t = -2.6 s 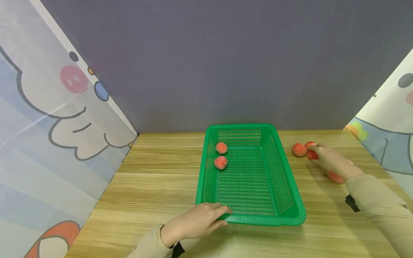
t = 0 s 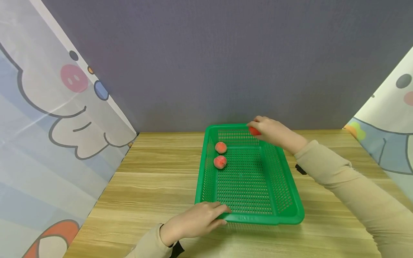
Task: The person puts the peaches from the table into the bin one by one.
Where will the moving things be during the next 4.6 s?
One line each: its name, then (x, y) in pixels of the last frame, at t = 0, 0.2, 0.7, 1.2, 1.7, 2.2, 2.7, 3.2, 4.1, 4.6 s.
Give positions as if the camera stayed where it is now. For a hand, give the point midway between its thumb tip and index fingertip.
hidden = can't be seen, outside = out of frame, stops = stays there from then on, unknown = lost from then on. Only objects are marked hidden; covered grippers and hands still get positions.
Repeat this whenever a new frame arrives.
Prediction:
red peach: (256, 130) (249, 132) (238, 140) (230, 149) (224, 156) (221, 164) (220, 171) (220, 176) (219, 179) (219, 179)
right hand: (254, 133) (248, 136) (235, 144) (227, 153) (221, 161) (218, 171) (217, 178) (217, 183) (216, 186) (217, 186)

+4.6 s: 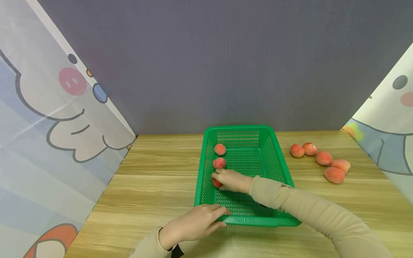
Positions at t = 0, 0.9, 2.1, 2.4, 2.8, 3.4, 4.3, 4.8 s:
right hand: (216, 188) (216, 188) (222, 167) (228, 161) (242, 149) (273, 139) (311, 143) (324, 150)

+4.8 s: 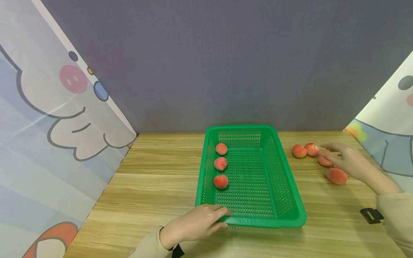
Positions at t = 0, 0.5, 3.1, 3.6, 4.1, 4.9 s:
pink-red peach: (337, 176) (337, 176) hidden hidden (335, 172) (333, 165)
right hand: (327, 151) (332, 160) unknown

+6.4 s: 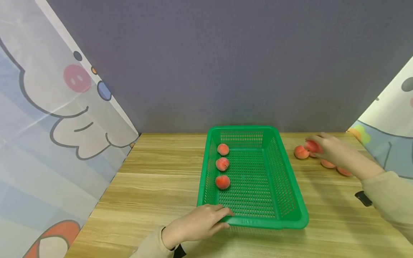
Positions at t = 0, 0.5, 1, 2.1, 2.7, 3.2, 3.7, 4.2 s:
pink-red peach: (313, 146) (299, 142) (285, 139) (243, 149) (232, 162) (225, 172) (222, 183) (221, 190)

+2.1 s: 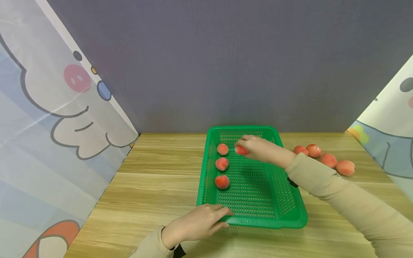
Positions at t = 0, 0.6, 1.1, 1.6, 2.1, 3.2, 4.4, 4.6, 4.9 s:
pink-red peach: (243, 149) (232, 162) (225, 172) (222, 182) (221, 190) (221, 197) stops
right hand: (242, 153) (231, 166) (224, 176) (222, 189) (220, 197) (219, 207) stops

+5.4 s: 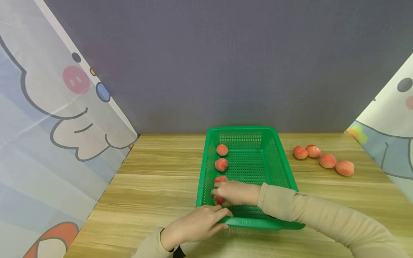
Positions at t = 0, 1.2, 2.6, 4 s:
right hand: (217, 209) (229, 170) (283, 136) (293, 148)

